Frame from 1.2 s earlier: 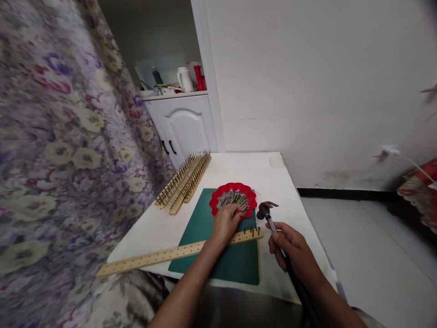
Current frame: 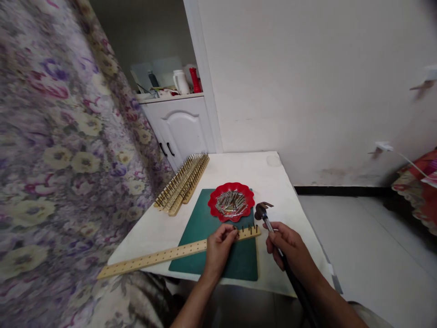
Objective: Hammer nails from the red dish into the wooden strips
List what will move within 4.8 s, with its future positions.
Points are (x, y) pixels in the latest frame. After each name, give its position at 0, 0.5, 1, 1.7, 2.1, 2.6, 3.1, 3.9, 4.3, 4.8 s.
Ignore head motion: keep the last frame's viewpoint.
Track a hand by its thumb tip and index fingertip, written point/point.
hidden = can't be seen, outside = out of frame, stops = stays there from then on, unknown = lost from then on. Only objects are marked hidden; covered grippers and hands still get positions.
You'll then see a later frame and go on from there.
claw hammer: (274, 239) (274, 240) (268, 249) (261, 251) (267, 246) (272, 238) (272, 238) (271, 240) (269, 242) (255, 246)
metal nail: (236, 230) (244, 233) (245, 233) (242, 234) (243, 232) (244, 233) (244, 233) (244, 233) hidden hidden
left hand: (236, 231)/(236, 233) (243, 232)/(245, 236) (243, 233)/(245, 236) (241, 233)/(243, 239) (241, 235)/(244, 238) (239, 208)/(240, 210) (241, 208)/(241, 209) (236, 228)/(234, 229) (236, 229)/(235, 231) (236, 231)/(237, 233)
right hand: (268, 231)/(264, 229) (267, 232)/(262, 230) (261, 243)/(255, 241) (255, 246)/(250, 244) (260, 241)/(255, 240) (267, 231)/(262, 231) (265, 231)/(261, 231) (266, 234)/(261, 231) (264, 236)/(257, 234) (247, 240)/(244, 238)

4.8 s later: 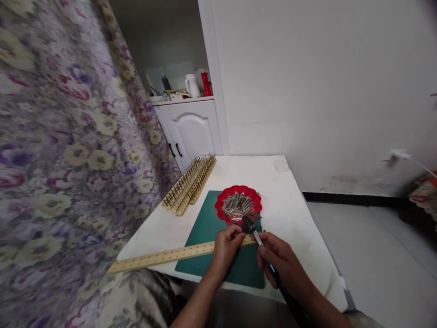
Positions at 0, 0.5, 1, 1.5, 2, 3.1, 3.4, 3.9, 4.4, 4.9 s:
claw hammer: (265, 251) (261, 254) (282, 241) (283, 237) (283, 236) (284, 242) (285, 243) (278, 250) stops
perforated wooden strip: (191, 251) (191, 251) (193, 250) (200, 247) stops
left hand: (244, 234)/(244, 236) (243, 235)/(244, 237) (231, 247)/(234, 239) (237, 225)/(241, 224) (240, 211)/(242, 213) (251, 232)/(252, 233) (252, 232)/(253, 233) (252, 234)/(254, 235) stops
right hand: (257, 243)/(253, 242) (254, 246)/(250, 244) (277, 234)/(270, 230) (279, 231)/(272, 228) (278, 229)/(271, 228) (280, 237)/(273, 232) (280, 237)/(273, 232) (273, 244)/(266, 242) stops

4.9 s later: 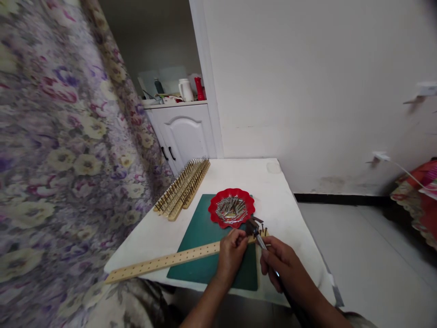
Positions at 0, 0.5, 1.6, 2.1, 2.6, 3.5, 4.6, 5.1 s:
claw hammer: (268, 254) (278, 240) (276, 241) (272, 244) (269, 246) (257, 250) (258, 250) (255, 256)
metal nail: hidden hidden hidden (235, 228) (240, 235) stops
left hand: (245, 238)/(247, 240) (234, 222)/(236, 222) (236, 205)/(238, 206) (237, 230)/(235, 231) (239, 234)/(239, 236) stops
right hand: (261, 248)/(255, 246) (273, 232)/(267, 231) (270, 233)/(266, 233) (267, 237)/(261, 235) (263, 240)/(258, 238) (250, 244)/(246, 242) (252, 244)/(248, 242) (248, 249)/(245, 248)

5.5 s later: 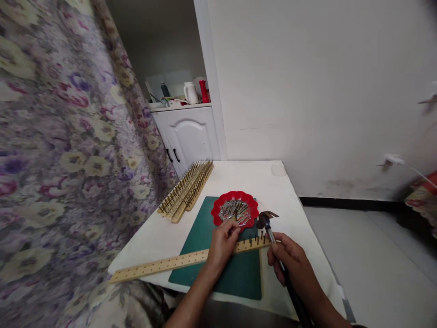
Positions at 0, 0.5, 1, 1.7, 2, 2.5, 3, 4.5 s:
left hand: (238, 229)/(241, 233) (243, 215)/(247, 208) (232, 216)/(239, 216) (240, 209)/(241, 212) (239, 210)/(241, 210) (243, 243)/(241, 245) (245, 244)/(246, 247) (236, 250)/(238, 247)

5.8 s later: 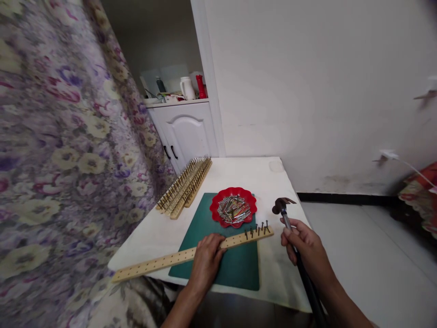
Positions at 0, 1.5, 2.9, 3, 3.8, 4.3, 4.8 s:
claw hammer: (293, 237) (282, 245) (270, 254) (268, 253) (261, 252) (264, 251) (269, 248)
perforated wooden strip: (197, 252) (175, 254) (176, 255) (176, 255) (175, 255) (175, 256) (172, 258)
left hand: (225, 247)/(227, 241) (242, 258)/(244, 242) (244, 257)/(245, 240) (243, 257)/(245, 240) (244, 257)/(245, 242) (243, 258)/(245, 241) (209, 262)/(214, 249)
right hand: (283, 226)/(280, 222) (273, 237)/(271, 235) (263, 246)/(258, 244) (260, 247)/(256, 246) (254, 248)/(248, 245) (259, 247)/(253, 243) (262, 242)/(259, 239)

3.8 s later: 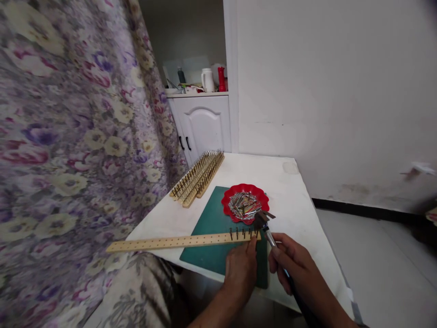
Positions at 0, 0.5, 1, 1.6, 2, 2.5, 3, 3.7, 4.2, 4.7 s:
claw hammer: (277, 250) (280, 249) (284, 247) (296, 244) (295, 241) (289, 237) (288, 239) (289, 244) (279, 247) (264, 249)
perforated wooden strip: (188, 241) (188, 241) (185, 242) (195, 244) (204, 244) stops
left hand: (253, 253)/(255, 238) (252, 253)/(255, 237) (220, 252)/(225, 240) (222, 243)/(223, 236) (231, 242)/(232, 236) (246, 209)/(245, 214) (243, 206)/(245, 209) (245, 229)/(245, 231) (246, 230)/(248, 235) (246, 230)/(246, 237)
right hand: (271, 245)/(263, 241) (275, 244)/(268, 240) (278, 240)/(273, 237) (292, 235)/(286, 232) (292, 234)/(285, 230) (285, 232)/(278, 229) (283, 233)/(276, 230) (283, 238)/(276, 233) (274, 241)/(267, 237) (258, 242)/(254, 239)

